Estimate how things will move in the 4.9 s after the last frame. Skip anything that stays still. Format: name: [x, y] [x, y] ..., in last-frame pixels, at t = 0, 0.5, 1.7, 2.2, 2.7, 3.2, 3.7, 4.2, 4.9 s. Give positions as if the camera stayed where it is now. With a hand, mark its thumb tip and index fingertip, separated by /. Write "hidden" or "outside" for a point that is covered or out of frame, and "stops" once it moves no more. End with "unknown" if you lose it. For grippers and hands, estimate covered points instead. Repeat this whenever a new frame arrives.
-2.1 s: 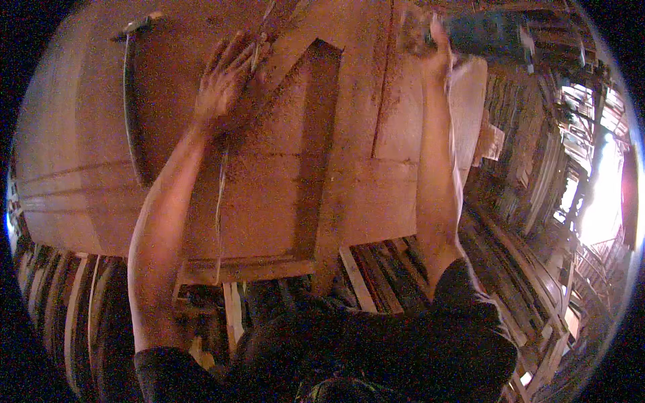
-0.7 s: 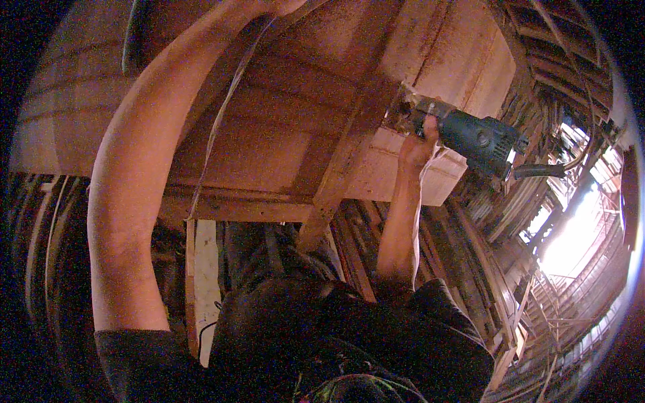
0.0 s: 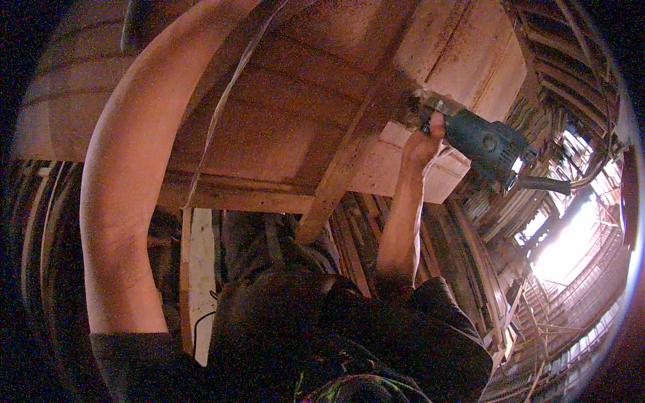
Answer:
teal corded trim router: [474, 137] [469, 144] [467, 71] [486, 64] [497, 56] [497, 42] [498, 33] [506, 31] [517, 29]
triangular wooden guide frame: [370, 113] [373, 108] [389, 93] stops
right hand: [437, 116]/[441, 102] [434, 112]/[438, 100] [424, 49]/[450, 52] [443, 40]/[469, 47] [464, 36]/[485, 42] [461, 20]/[484, 28] [463, 11]/[481, 18] [469, 8]/[483, 14] [483, 5]/[497, 11]

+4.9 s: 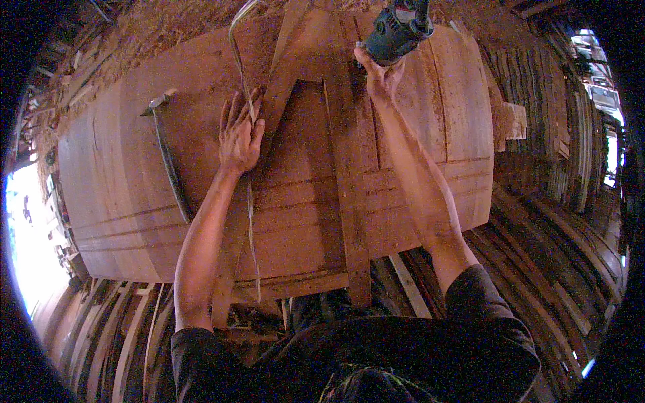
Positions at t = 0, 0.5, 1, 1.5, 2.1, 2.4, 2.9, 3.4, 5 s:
teal corded trim router: [394, 34] [390, 26] [388, 14] [384, 6] outside outside [453, 172] [442, 235] [423, 209]
left hand: [258, 120]/[257, 95] [257, 125]/[257, 98] [253, 139]/[253, 109] [249, 152]/[249, 122] [260, 137]/[260, 106] [262, 138]/[262, 109] [241, 199]/[237, 189] [303, 241]/[311, 219] [351, 262]/[362, 247]
right hand: [357, 50]/[373, 38] [353, 37]/[378, 24] [351, 26]/[377, 14] [353, 13]/[387, 2] outside outside [428, 172]/[449, 148] [426, 220]/[448, 186] [426, 190]/[435, 170]

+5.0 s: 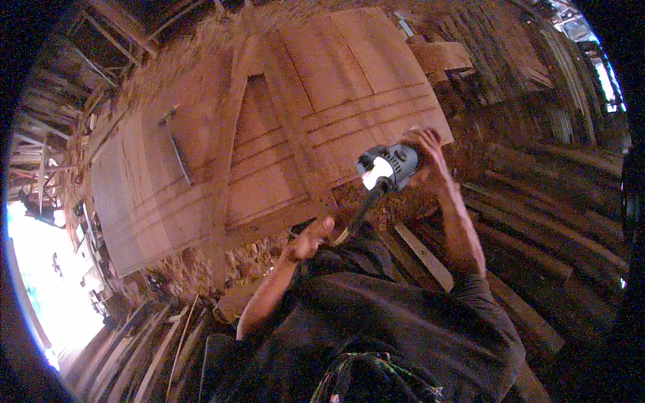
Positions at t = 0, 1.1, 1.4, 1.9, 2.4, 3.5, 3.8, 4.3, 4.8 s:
teal corded trim router: [392, 165] [381, 110] [388, 106] [375, 102] stops
triangular wooden guide frame: [297, 136] [297, 136] [297, 136] [293, 143] [262, 155] [80, 287] [75, 300] [76, 288] [80, 275]
dark long-handled hammer: [177, 149] [177, 149] [177, 149] [177, 149] [177, 149] [177, 149] [176, 154] [218, 131] [271, 181]
left hand: [335, 225]/[348, 215] [311, 238]/[301, 221] [220, 248]/[199, 254] [197, 238]/[199, 254] [184, 260]/[175, 266] [196, 263]/[173, 258] [161, 298]/[148, 292] [150, 317]/[147, 302] [133, 305]/[141, 298]
right hand: [408, 160]/[408, 137] [383, 93]/[372, 95] [381, 94]/[368, 93] [335, 205]/[337, 204] [311, 212]/[317, 204] [151, 261]/[157, 233] [166, 201]/[175, 180] [213, 169]/[219, 149] [268, 229]/[270, 210]

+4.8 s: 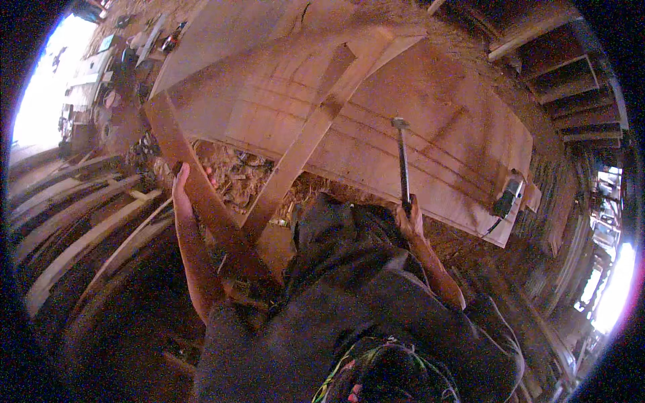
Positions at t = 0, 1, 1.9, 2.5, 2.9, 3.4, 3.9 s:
triangular wooden guide frame: [247, 62] [240, 60] [239, 58] [250, 54] [250, 50] [250, 50] [260, 45]
dark long-handled hammer: [404, 169] [340, 133] [255, 108] [384, 80] [369, 74] [375, 75] [393, 64]
left hand: [181, 166]/[197, 165] [186, 160]/[194, 159] [192, 175]/[195, 171] [195, 172]/[197, 166] [186, 171]/[189, 169] [181, 173]/[178, 169] [181, 169]/[185, 167]
right hand: [394, 205]/[402, 192] [348, 157]/[352, 139] [278, 133]/[275, 110] [372, 91]/[384, 83] [359, 90]/[371, 77] [366, 83]/[372, 78] [382, 66]/[395, 62]

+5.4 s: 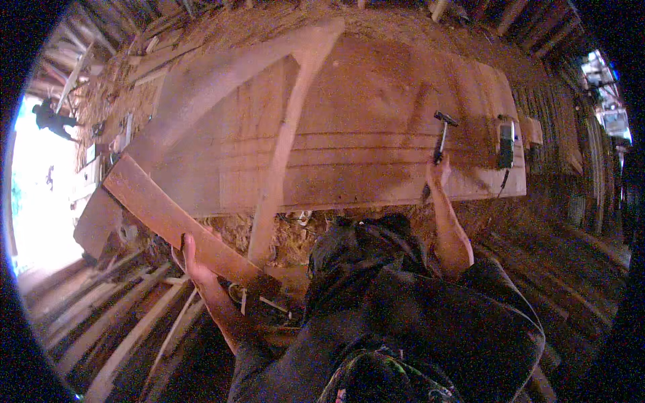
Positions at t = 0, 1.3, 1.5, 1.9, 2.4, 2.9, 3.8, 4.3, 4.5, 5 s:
triangular wooden guide frame: [197, 98] [349, 137] [344, 136] [332, 134] [332, 134] [332, 134] [332, 134] [332, 134] [332, 134] [356, 141]
dark long-handled hammer: [439, 149] [461, 172] stops
left hand: [183, 236]/[188, 225] [308, 243]/[315, 221] [295, 243]/[302, 221] [286, 251]/[281, 223] [293, 252]/[279, 234] unknown
right hand: [430, 155]/[437, 154] [419, 207]/[420, 209] [458, 196]/[461, 193] [466, 200]/[464, 200] [468, 208]/[466, 209] [464, 230]/[468, 225] [467, 222]/[469, 219] [478, 221]/[480, 220] [445, 237]/[444, 236] [370, 231]/[368, 229]

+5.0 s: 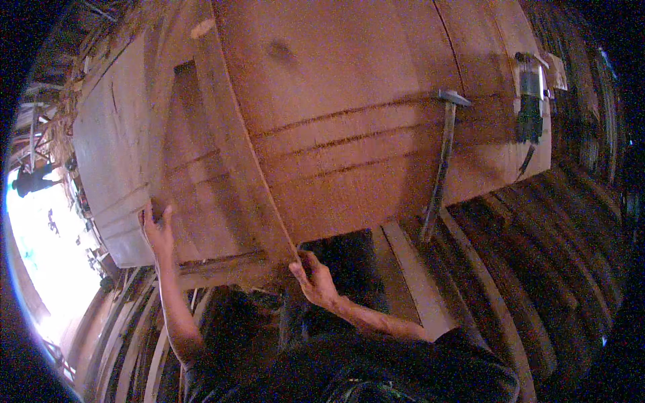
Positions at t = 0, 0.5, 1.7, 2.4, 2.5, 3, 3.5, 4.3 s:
triangular wooden guide frame: [235, 146] [321, 133] [322, 120] [316, 124] [316, 130] [316, 127] [310, 124] [325, 122]
left hand: [169, 207]/[148, 199] [214, 190]/[189, 178] [216, 146]/[195, 113] [218, 151]/[195, 116] [219, 154]/[197, 119] [220, 156]/[198, 121] [214, 158]/[194, 124] [218, 152]/[195, 114]
right hand: [290, 266]/[297, 253] [354, 260]/[356, 254] [356, 251]/[354, 254] [352, 252]/[352, 259] [348, 255]/[351, 259] [348, 256]/[357, 254] [350, 262]/[354, 261] [355, 254]/[353, 260]

